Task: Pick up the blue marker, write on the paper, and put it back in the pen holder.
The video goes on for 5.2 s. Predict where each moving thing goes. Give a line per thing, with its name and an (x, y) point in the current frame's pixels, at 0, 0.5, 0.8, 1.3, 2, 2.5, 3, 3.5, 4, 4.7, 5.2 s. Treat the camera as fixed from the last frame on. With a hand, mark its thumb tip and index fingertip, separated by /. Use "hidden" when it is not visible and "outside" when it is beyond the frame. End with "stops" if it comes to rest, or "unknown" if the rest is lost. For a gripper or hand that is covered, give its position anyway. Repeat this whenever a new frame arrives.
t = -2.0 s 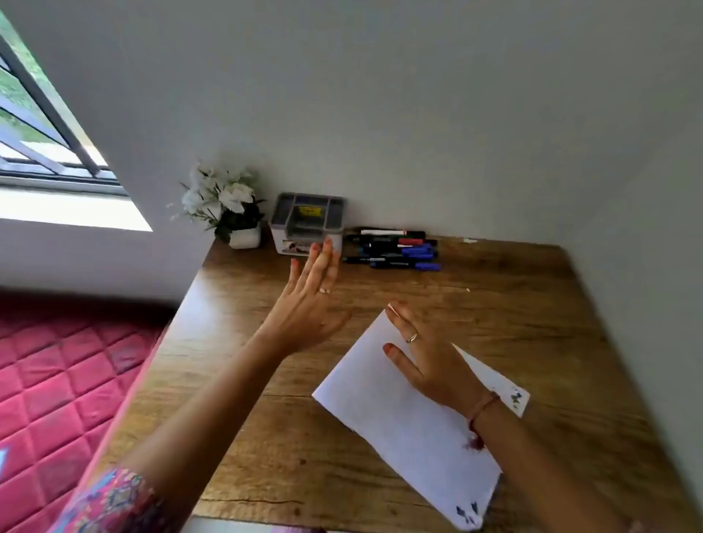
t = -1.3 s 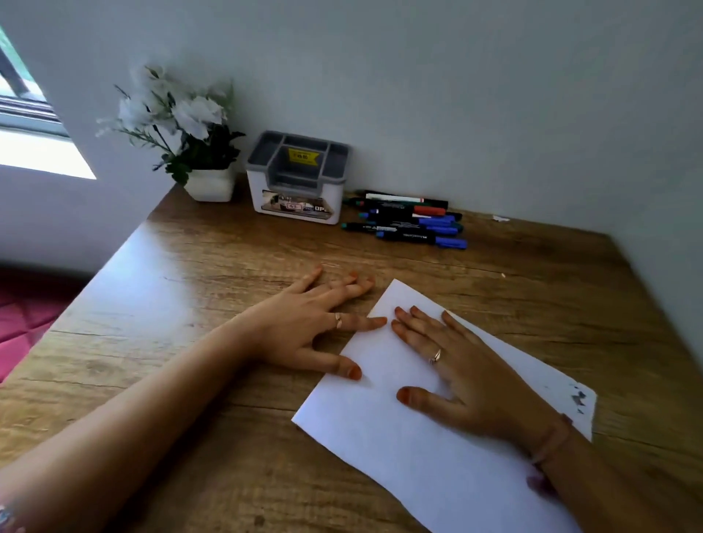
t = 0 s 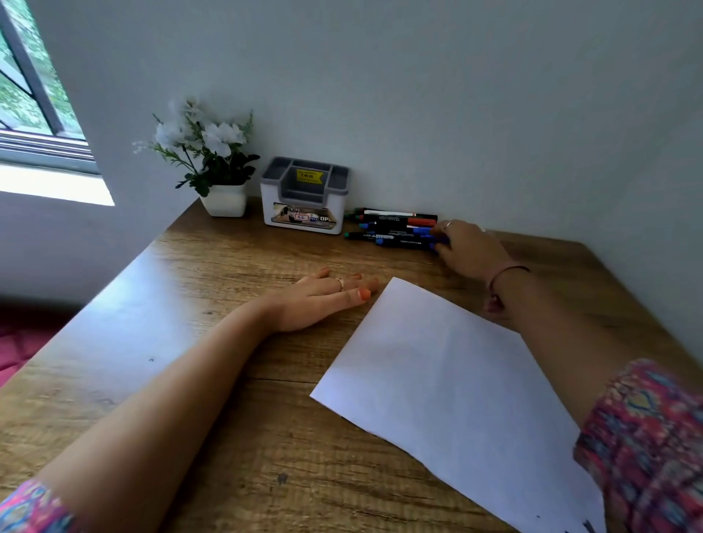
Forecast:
white paper sheet: (461, 401) (461, 401) (461, 401) (461, 401) (461, 401) (461, 401) (477, 410) (471, 402) stops
blue marker: (412, 242) (424, 239) (466, 255) (443, 268) (446, 270) (480, 261) (465, 316) (400, 359) (406, 370) (406, 367) (406, 363)
blue marker cap: (436, 259) (426, 274) (418, 285) (403, 287) (359, 288) (331, 288) (348, 314) stops
left hand: (369, 290)/(381, 279) (369, 288)/(380, 278) (390, 287)/(393, 261) (406, 292)/(410, 294) (413, 289)/(440, 271) (369, 306)/(373, 278) (379, 358)/(393, 305) (371, 355)/(390, 306) stops
right hand: (436, 242)/(434, 229) (438, 240)/(432, 230) (441, 267)/(437, 262) (414, 278)/(405, 272) (420, 287)/(402, 275) (457, 261)/(446, 259) (440, 326)/(419, 329) (367, 409)/(352, 412) (370, 421)/(359, 423) (368, 414)/(358, 415) (365, 409)/(356, 411)

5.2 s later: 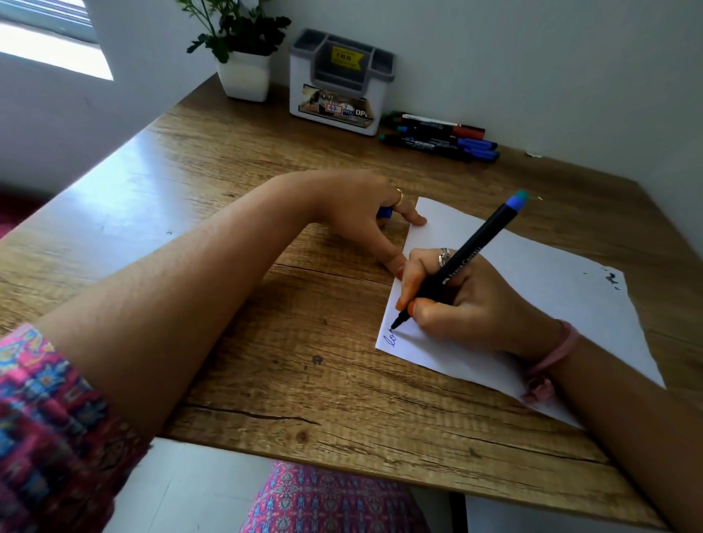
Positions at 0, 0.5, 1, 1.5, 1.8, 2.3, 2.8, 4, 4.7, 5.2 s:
blue marker: (460, 260) (461, 254) (460, 254) (521, 206) (500, 214) (478, 210) (438, 204) (362, 105) outside (317, 15)
blue marker cap: (384, 212) (384, 213) (385, 213) (385, 207) (386, 184) (388, 185) (392, 174) (331, 59) outside outside
left hand: (409, 258)/(431, 212) (409, 262)/(431, 212) (409, 260)/(431, 212) (413, 258)/(427, 206) (399, 197)/(404, 201) (400, 198)/(430, 174) (399, 197)/(406, 170) (335, 62)/(331, 45) outside outside
right hand: (410, 302)/(398, 306) (411, 301)/(402, 304) (410, 299)/(400, 302) (455, 225)/(452, 220) (483, 189)/(455, 181) (461, 198)/(460, 196) (453, 203)/(434, 184) (423, 238)/(423, 218) (423, 234)/(413, 222) (423, 233)/(406, 217)

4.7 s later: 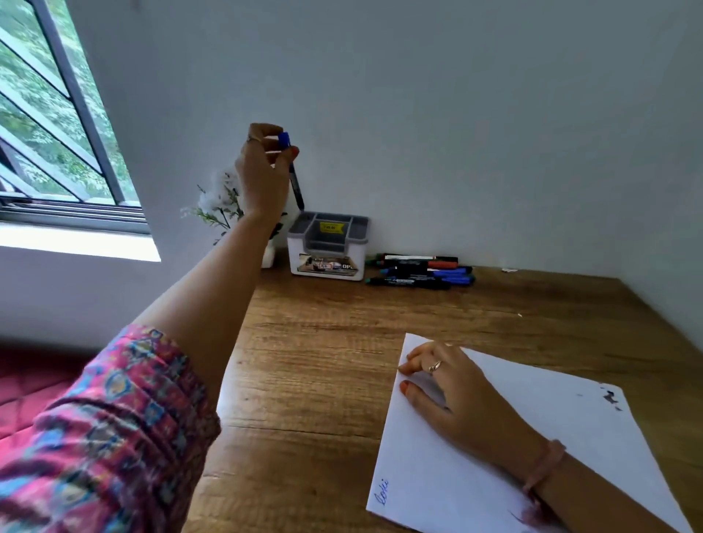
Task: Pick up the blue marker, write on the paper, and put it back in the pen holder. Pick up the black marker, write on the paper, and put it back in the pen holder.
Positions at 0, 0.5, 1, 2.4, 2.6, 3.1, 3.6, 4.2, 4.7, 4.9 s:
blue marker: (293, 176) (305, 208) stops
black marker: (409, 284) (409, 284) (409, 284) (412, 279) (402, 282) (380, 269) (392, 344) (434, 352) (455, 330) (461, 339)
blue marker cap: (285, 143) (301, 181) (300, 184) (300, 197) stops
black marker cap: (436, 286) (436, 286) (436, 286) hidden (428, 284) (399, 293) (407, 389) (405, 388) (401, 362) (390, 360)
left hand: (291, 146)/(278, 132) (300, 181)/(292, 172) (295, 181)/(287, 176) (388, 270)/(386, 259) (379, 280)/(378, 269) (368, 245)/(361, 236) (377, 291)/(383, 284) (435, 339)/(447, 383) (420, 330)/(435, 369) (394, 327)/(393, 355)
right hand: (402, 381)/(395, 366) (401, 381)/(389, 362) (401, 381)/(389, 362) (404, 378)/(399, 366) (402, 377)/(397, 364) (403, 378)/(398, 362) (426, 338)/(408, 342) (432, 339)/(424, 357) (444, 335)/(428, 341) (427, 338)/(439, 334)

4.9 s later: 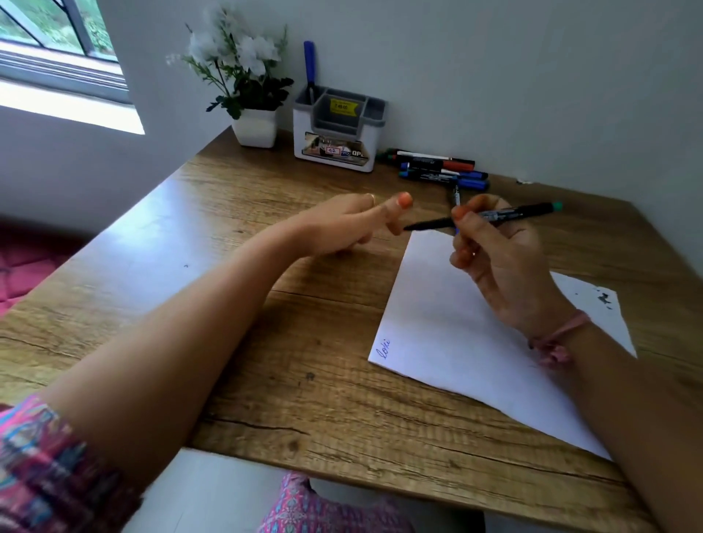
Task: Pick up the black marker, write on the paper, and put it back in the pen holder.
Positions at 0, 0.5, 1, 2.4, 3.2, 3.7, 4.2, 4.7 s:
black marker: (483, 218) (453, 275) (440, 270) (443, 264) (445, 262) (452, 252) (449, 250) (457, 252)
black marker cap: (400, 243) (370, 245) (369, 245) (370, 245) (371, 243) (372, 236) (375, 231) (373, 230)
left hand: (415, 198)/(405, 234) (402, 287)/(417, 252) (402, 289)/(419, 251) (402, 290)/(417, 252) (401, 289)/(417, 247) (403, 289)/(419, 210) (406, 282)/(422, 201) (407, 277)/(418, 191)
right hand: (450, 209)/(462, 208) (408, 306)/(398, 296) (407, 311)/(401, 308) (402, 298)/(401, 297) (402, 295)/(401, 294) (441, 243)/(403, 237) (426, 239)/(428, 235) (431, 243)/(432, 240)

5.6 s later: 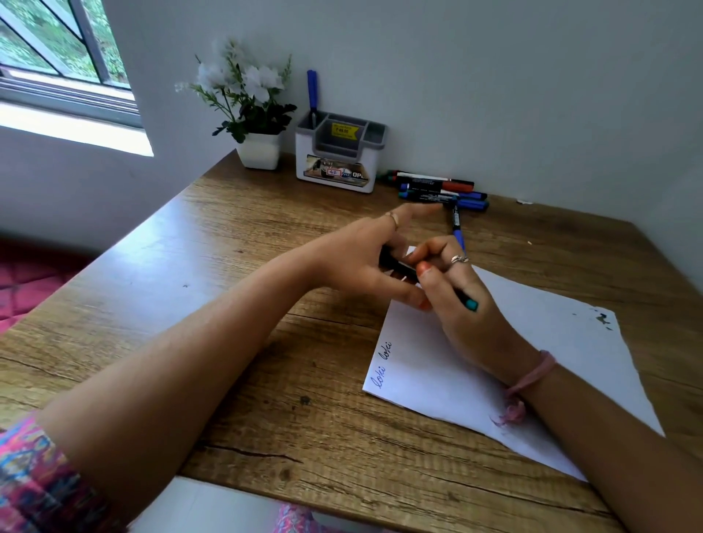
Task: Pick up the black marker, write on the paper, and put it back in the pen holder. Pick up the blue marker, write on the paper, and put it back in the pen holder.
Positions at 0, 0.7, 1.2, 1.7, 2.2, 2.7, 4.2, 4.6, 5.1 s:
black marker: (428, 280) (340, 171) (298, 44) (307, 64) (316, 100) hidden (317, 103) stops
blue marker: (457, 229) (457, 229) (457, 229) (457, 229) (457, 229) (457, 229) (451, 216) (471, 228) (460, 279)
black marker cap: (390, 260) (311, 133) outside (301, 22) (318, 75) hidden (318, 88) stops
left hand: (429, 297)/(441, 205) (319, 135)/(310, 125) (289, 4)/outside (300, 27)/(297, 14) (320, 85)/(313, 73) (355, 52)/(348, 45) (436, 226)/(442, 238) (448, 243)/(461, 232) (412, 274)/(417, 248)
right hand: (418, 268)/(406, 262) (403, 285)/(407, 263) (402, 280)/(403, 263) (399, 278)/(396, 259) (396, 281)/(395, 259) (403, 279)/(396, 260) (426, 259)/(422, 242) (462, 227)/(444, 246) (430, 274)/(429, 268)

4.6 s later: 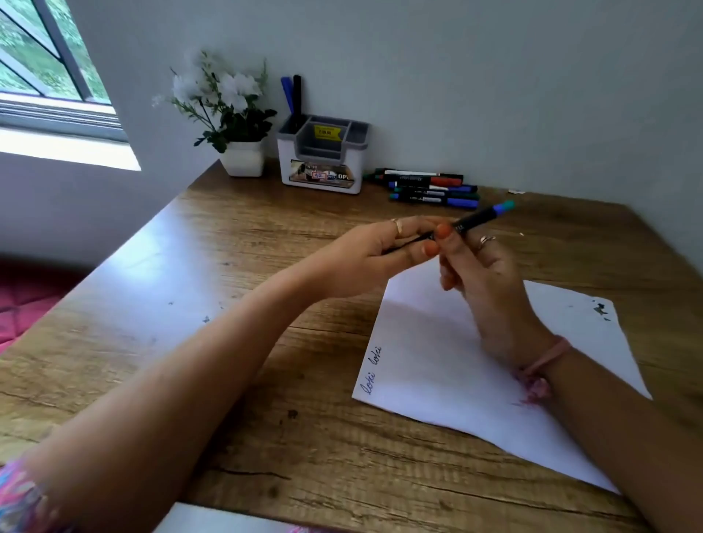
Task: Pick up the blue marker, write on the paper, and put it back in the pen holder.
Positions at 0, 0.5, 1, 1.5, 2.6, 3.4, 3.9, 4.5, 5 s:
blue marker: (453, 229) (444, 282) (435, 270) (428, 279) (430, 275) (430, 271) (460, 250) (433, 252) (418, 271)
blue marker cap: hidden hidden hidden (355, 260) (354, 257) (353, 255) (355, 235) (359, 239) (374, 260)
left hand: (432, 244)/(446, 231) (400, 276)/(405, 248) (388, 286)/(399, 261) (391, 291)/(401, 260) (392, 280)/(399, 263) (389, 277)/(399, 258) (357, 255)/(371, 211) (362, 248)/(368, 234) (370, 265)/(382, 255)
right hand: (443, 228)/(427, 247) (414, 277)/(413, 272) (389, 306)/(379, 300) (393, 323)/(388, 322) (391, 316)/(387, 317) (391, 311)/(387, 311) (407, 256)/(406, 254) (428, 240)/(398, 235) (400, 255)/(391, 230)

